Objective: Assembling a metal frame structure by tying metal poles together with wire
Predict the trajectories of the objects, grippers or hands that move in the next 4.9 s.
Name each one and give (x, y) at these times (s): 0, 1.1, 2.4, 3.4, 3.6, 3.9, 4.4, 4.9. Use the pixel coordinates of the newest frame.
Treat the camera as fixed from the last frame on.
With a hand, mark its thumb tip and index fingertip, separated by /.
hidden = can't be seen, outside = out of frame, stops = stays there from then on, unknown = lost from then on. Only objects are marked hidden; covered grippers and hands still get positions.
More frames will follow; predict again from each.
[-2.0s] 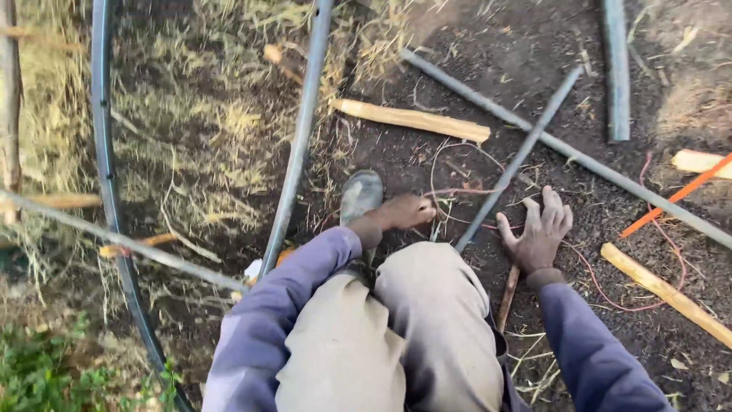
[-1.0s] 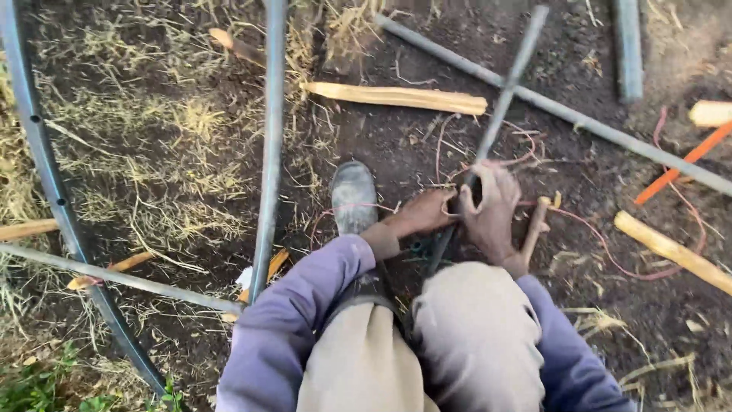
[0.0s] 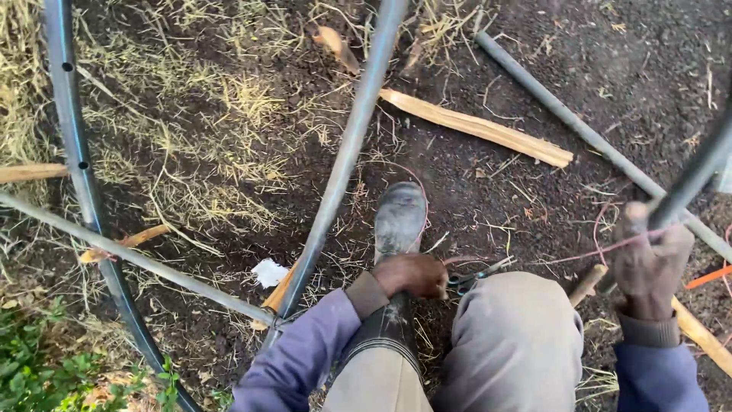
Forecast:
short straight grey pole: (692, 177) (236, 53) (158, 134) (205, 161) (197, 166) (197, 166) (207, 166) (210, 164)
long thin red wire: (572, 256) (408, 89) (428, 137) (440, 163) (437, 166) (429, 159) (435, 158) (438, 157)
left hand: (456, 292)/(443, 294) (440, 234)/(440, 246) (429, 243)/(425, 258) (414, 262)/(414, 231) (374, 277)/(387, 246) (259, 215)/(268, 210) (328, 195)/(308, 173) (327, 191)/(320, 179)
right hand: (626, 203)/(621, 233) (287, 67)/(254, 48) (302, 182)/(266, 166) (351, 188)/(327, 162) (352, 188)/(330, 166) (353, 181)/(344, 167) (358, 187)/(355, 176) (378, 197)/(378, 183)

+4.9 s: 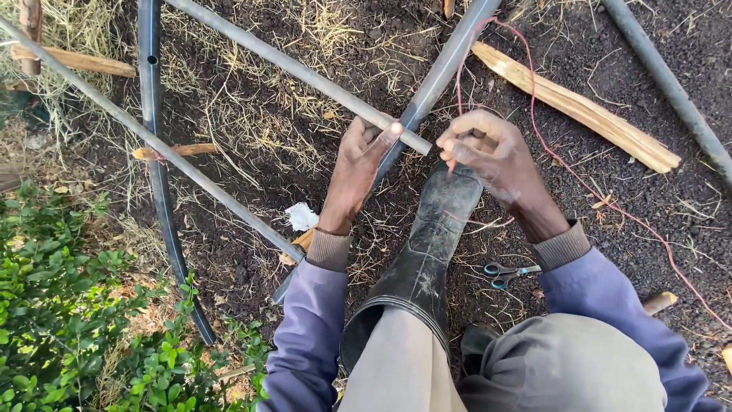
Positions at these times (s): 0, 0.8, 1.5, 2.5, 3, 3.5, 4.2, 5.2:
short straight grey pole: (286, 64) (285, 60) (292, 58) (292, 55) (296, 50) (319, 59) stops
long thin red wire: (533, 114) (544, 141) (546, 141) (546, 136) (557, 150) (550, 148) (547, 144) (559, 138)
left hand: (395, 129)/(387, 118) (392, 132)/(394, 117) (393, 132)/(395, 118) (393, 129)/(394, 116) (386, 117)/(378, 105) (441, 183)/(449, 174) (416, 153)/(431, 147) (432, 207)/(448, 194)
right hand: (450, 147)/(452, 133) (603, 226)/(606, 220) (540, 195)/(543, 190) (560, 214)/(576, 190) (522, 189)/(520, 170) (510, 194)/(510, 185) (447, 152)/(448, 153) (429, 186)/(431, 182)

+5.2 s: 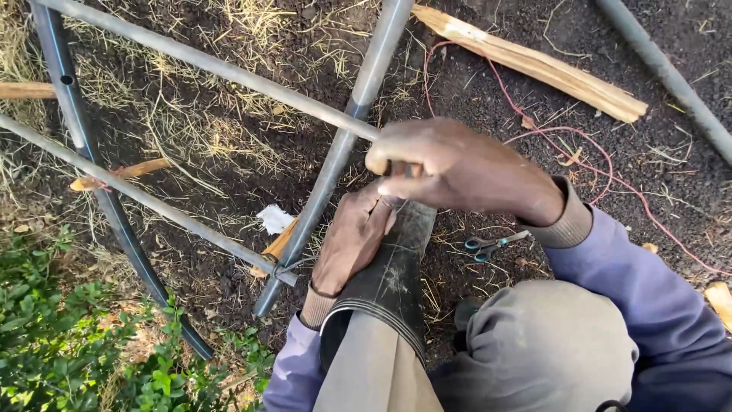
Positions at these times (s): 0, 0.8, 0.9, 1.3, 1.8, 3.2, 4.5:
long thin red wire: (515, 109) (449, 175) (453, 158) (484, 63) (487, 75) (490, 139) (481, 157)
left hand: (395, 199)/(410, 184) (374, 146)/(379, 134) (363, 131)/(367, 123) (355, 140)/(334, 114) (363, 134)/(372, 139) (347, 177)/(362, 166) (322, 176)/(321, 168)
right hand: (381, 183)/(384, 178) (363, 44)/(353, 72) (364, 53)/(351, 74) (354, 90)/(341, 87) (343, 82)/(337, 87) (376, 191)/(372, 186) (351, 162)/(334, 154)

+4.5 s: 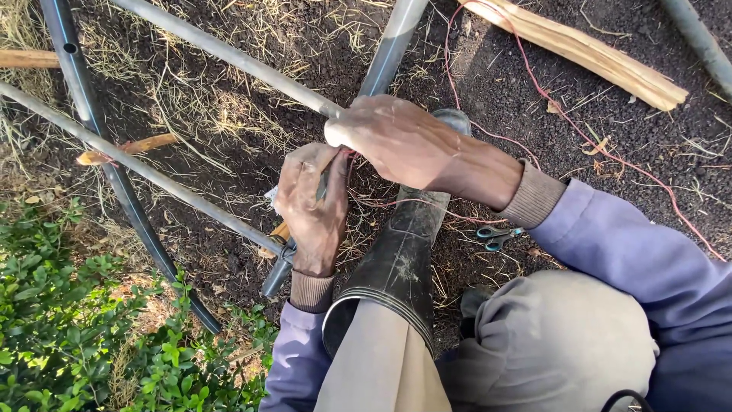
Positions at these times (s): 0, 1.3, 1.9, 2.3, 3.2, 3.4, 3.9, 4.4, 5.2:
left hand: (337, 155)/(337, 146) (356, 160)/(363, 146) (355, 160)/(367, 147) (367, 152)/(373, 142) (392, 161)/(392, 152) (381, 158)/(385, 151) (388, 159)/(387, 151) (384, 158)/(385, 150) (397, 162)/(395, 147)
right hand: (368, 141)/(350, 132) (371, 159)/(372, 156) (370, 155)/(371, 157) (395, 177)/(393, 178) (411, 195)/(409, 197) (417, 197)/(421, 206) (404, 210)/(415, 196) (413, 204)/(417, 211) (446, 227)/(439, 226)

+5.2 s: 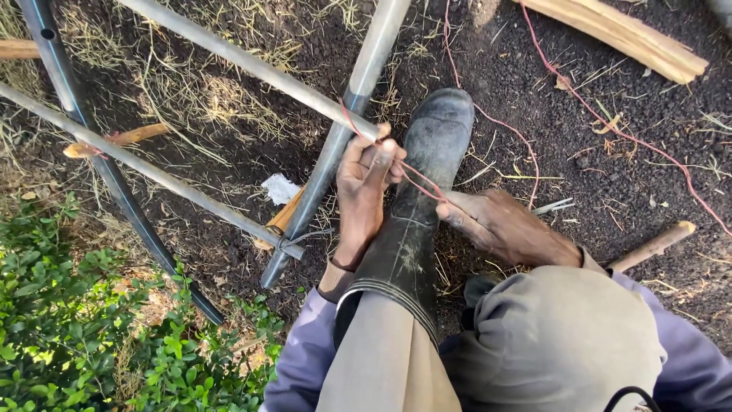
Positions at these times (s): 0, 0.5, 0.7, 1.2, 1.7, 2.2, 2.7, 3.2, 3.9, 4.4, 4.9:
short straight grey pole: (234, 55) (234, 55) (234, 55) (234, 55) (234, 55) (234, 55) (234, 55) (303, 25) (249, 22) (259, 45) (256, 51)
left hand: (391, 147)/(389, 132) (424, 177)/(428, 167) (422, 171)/(428, 166) (413, 156)/(421, 186) (378, 156)/(389, 181) (369, 149)/(382, 176) (411, 169)/(423, 151) (446, 148)/(426, 93) (326, 57)/(348, 51) (340, 91)/(352, 46) (347, 111)/(382, 95)
right hand: (445, 215)/(438, 214) (434, 212)/(428, 200) (431, 211)/(432, 199) (425, 214)/(430, 211) (433, 240)/(455, 252) (434, 239)/(448, 249) (455, 242)/(450, 239) (437, 219)/(461, 229) (493, 179)/(501, 208) (430, 226)/(451, 229) (425, 242)/(433, 232)

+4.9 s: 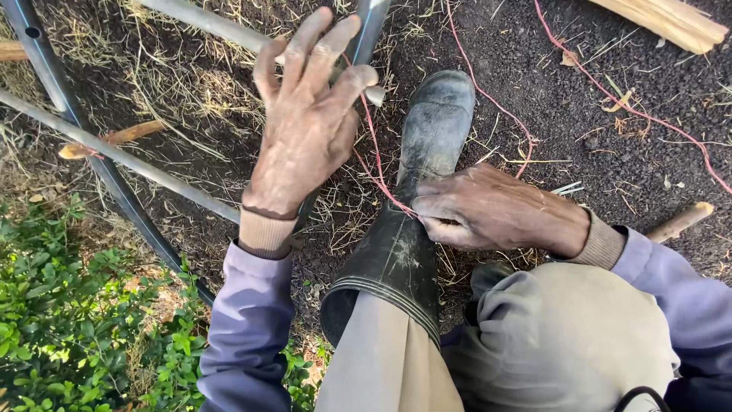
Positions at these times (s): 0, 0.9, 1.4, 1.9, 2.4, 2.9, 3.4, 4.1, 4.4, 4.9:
short straight grey pole: (234, 32) (216, 58) (180, 49) (162, 46) (128, 42) (130, 25) (129, 27) (142, 31) (134, 27) (142, 48)
long thin red wire: (506, 112) (516, 113) (468, 109) (465, 120) (461, 124) (487, 120) (454, 264) (506, 162) (531, 149) (526, 140)
left hand: (337, 95)/(373, 75) (352, 133)/(349, 115) (350, 137)/(342, 115) (349, 138)/(345, 119) (350, 159)/(361, 140) (368, 232)/(375, 215) (346, 155)/(351, 140) (346, 148)/(355, 140) (348, 146)/(355, 140) (333, 144)/(344, 127)
right hand: (424, 229)/(432, 219) (484, 257)/(501, 259) (428, 357)/(476, 339) (479, 345)/(483, 329) (416, 381)/(428, 353) outside/(483, 390) (717, 238)/(724, 244) (575, 202)/(572, 177) (402, 190)/(386, 172) (367, 153)/(372, 143)

